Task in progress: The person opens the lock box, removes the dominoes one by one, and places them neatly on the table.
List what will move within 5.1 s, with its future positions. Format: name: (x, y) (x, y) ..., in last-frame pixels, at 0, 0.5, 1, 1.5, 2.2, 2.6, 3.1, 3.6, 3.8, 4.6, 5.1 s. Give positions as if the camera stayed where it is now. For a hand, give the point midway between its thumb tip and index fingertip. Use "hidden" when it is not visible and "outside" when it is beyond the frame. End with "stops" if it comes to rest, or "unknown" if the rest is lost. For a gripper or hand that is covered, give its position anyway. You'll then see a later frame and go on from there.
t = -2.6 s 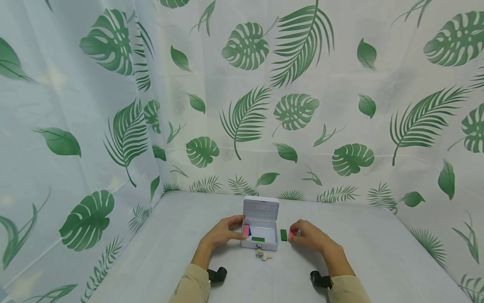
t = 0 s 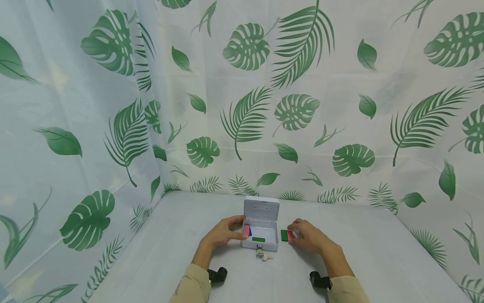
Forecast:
right hand: (295, 235) (295, 229) (290, 225) (285, 226) (277, 228) (273, 230) (271, 232) (268, 234) stops

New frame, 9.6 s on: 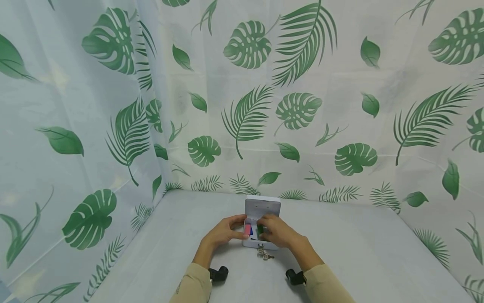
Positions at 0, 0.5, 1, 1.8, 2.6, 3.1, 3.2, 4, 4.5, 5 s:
green domino: (260, 229) (262, 228) (265, 227) (270, 225) (276, 224) (278, 224) (279, 224) (282, 225) (286, 225) (289, 225)
right hand: (267, 229) (268, 228) (271, 227) (276, 225) (281, 223) (284, 223) (284, 223) (288, 224) (292, 224) (295, 224)

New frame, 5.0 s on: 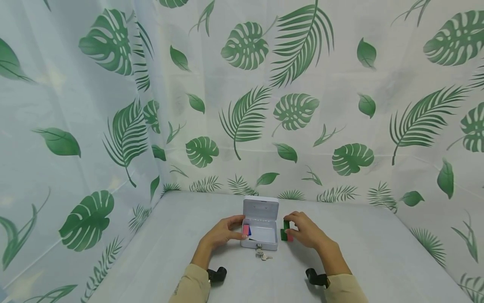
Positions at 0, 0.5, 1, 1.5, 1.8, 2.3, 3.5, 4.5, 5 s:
green domino: (287, 225) (289, 227) (291, 228) (293, 230) (294, 232) stops
right hand: (293, 224) (295, 226) (297, 229) (298, 231) (300, 232) (301, 233) stops

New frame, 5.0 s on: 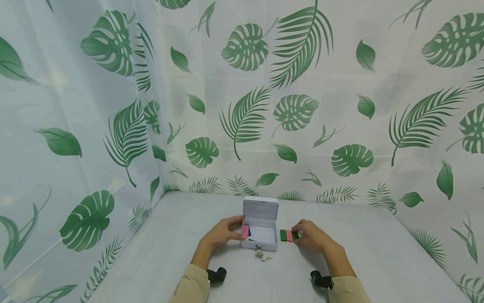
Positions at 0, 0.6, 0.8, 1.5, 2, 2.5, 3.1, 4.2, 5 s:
right hand: (300, 237) (300, 236) (300, 236) (300, 236) (300, 237) (300, 234) (298, 229) (288, 225) (285, 226)

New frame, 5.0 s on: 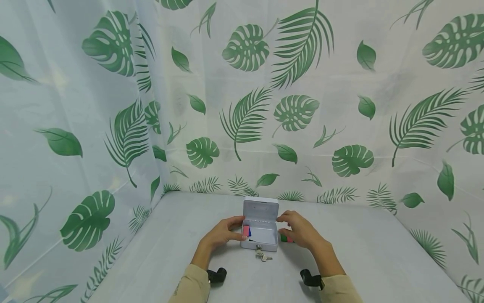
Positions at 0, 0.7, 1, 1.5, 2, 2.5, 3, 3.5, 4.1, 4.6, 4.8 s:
right hand: (285, 227) (280, 228) (277, 229) (273, 232) (270, 234) (267, 235) (262, 235) (261, 238) (260, 240) (262, 237) (263, 237)

